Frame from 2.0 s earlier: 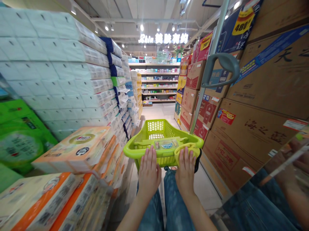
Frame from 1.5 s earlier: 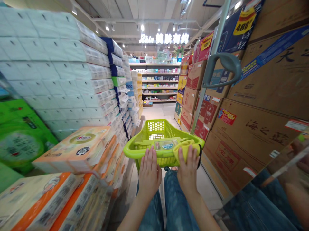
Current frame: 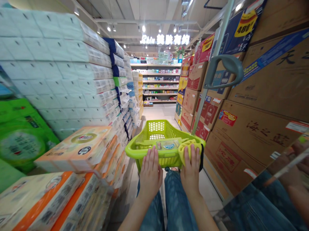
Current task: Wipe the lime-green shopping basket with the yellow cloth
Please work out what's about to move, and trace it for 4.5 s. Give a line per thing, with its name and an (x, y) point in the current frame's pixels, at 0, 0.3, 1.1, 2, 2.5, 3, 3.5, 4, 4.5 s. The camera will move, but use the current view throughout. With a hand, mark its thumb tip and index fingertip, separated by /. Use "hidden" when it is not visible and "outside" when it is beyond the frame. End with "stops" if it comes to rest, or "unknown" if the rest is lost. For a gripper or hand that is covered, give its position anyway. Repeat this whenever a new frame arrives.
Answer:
yellow cloth with black edge: (191, 152) (172, 156) (172, 156) (188, 152) (172, 155) (180, 154) (189, 153) (172, 157) (188, 153)
right hand: (187, 163)/(186, 148) (166, 166)/(166, 151) (166, 168)/(161, 153) (184, 165)/(182, 148) (167, 167)/(162, 151) (174, 163)/(175, 146) (185, 164)/(182, 148) (165, 166)/(160, 150) (182, 163)/(182, 144)

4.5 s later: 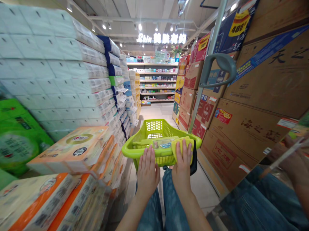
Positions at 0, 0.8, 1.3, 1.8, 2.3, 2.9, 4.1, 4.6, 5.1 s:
yellow cloth with black edge: (184, 151) (179, 151) (190, 149) (174, 151) (172, 153) (181, 149) (193, 148) (182, 149) (170, 151)
right hand: (179, 161)/(179, 142) (173, 161)/(172, 143) (185, 160)/(183, 142) (172, 162)/(165, 146) (167, 162)/(163, 145) (176, 161)/(173, 142) (187, 159)/(185, 139) (179, 160)/(174, 143) (165, 162)/(158, 146)

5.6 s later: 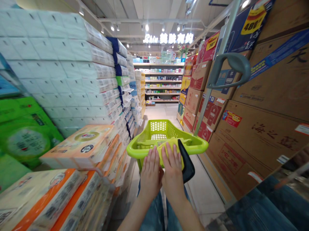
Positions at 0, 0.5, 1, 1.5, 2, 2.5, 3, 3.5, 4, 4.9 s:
yellow cloth with black edge: (174, 155) (188, 153) (196, 152) (183, 151) (175, 154) (173, 154) (204, 145) (194, 149) (184, 161) (193, 162)
lime-green shopping basket: (164, 142) (164, 142) (164, 142) (164, 142) (163, 143) (163, 142) (163, 144) (159, 144) (154, 146) (155, 147)
left hand: (157, 166)/(158, 151) (158, 166)/(158, 151) (159, 165)/(159, 151) (158, 166)/(159, 151) (158, 166)/(158, 151) (158, 166)/(158, 151) (159, 166)/(159, 151) (144, 164)/(143, 151) (137, 163)/(130, 148) (156, 168)/(162, 151)
right hand: (171, 164)/(165, 146) (182, 163)/(178, 143) (191, 163)/(186, 142) (180, 165)/(172, 146) (171, 165)/(164, 148) (168, 166)/(161, 148) (203, 156)/(191, 141) (195, 159)/(182, 149) (180, 169)/(167, 155) (188, 177)/(189, 156)

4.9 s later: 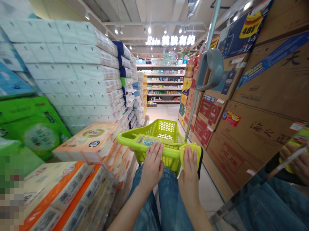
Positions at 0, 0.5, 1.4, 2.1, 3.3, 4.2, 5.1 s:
yellow cloth with black edge: (191, 155) (181, 155) (187, 154) (179, 156) (190, 150) (180, 156) (180, 154)
right hand: (187, 169)/(188, 149) (177, 165)/(168, 149) (187, 167)/(182, 151) (176, 168)/(170, 152) (189, 165)/(186, 145) (173, 163)/(165, 146) (169, 160)/(163, 145)

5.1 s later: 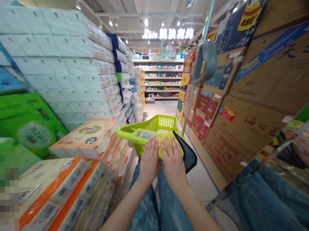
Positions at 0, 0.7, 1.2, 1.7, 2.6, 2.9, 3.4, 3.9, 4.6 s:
yellow cloth with black edge: (177, 148) (171, 154) (189, 143) (180, 150) (187, 144) (172, 152) (187, 146) (184, 149) (180, 150)
right hand: (166, 153)/(159, 139) (162, 161)/(161, 145) (186, 160)/(190, 142) (175, 162)/(171, 147) (182, 160)/(185, 142) (162, 161)/(160, 145) (181, 161)/(185, 143) (179, 163)/(179, 145) (175, 162)/(173, 146)

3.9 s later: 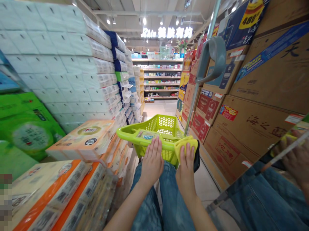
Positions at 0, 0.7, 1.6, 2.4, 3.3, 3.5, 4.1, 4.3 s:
yellow cloth with black edge: (187, 150) (184, 151) (190, 143) (191, 143) (187, 149) (174, 152) (191, 145) (179, 151)
right hand: (182, 164)/(182, 146) (178, 163)/(177, 147) (189, 159)/(188, 141) (185, 160)/(189, 140) (177, 159)/(183, 142) (163, 160)/(162, 144) (186, 158)/(188, 139) (168, 160)/(168, 143)

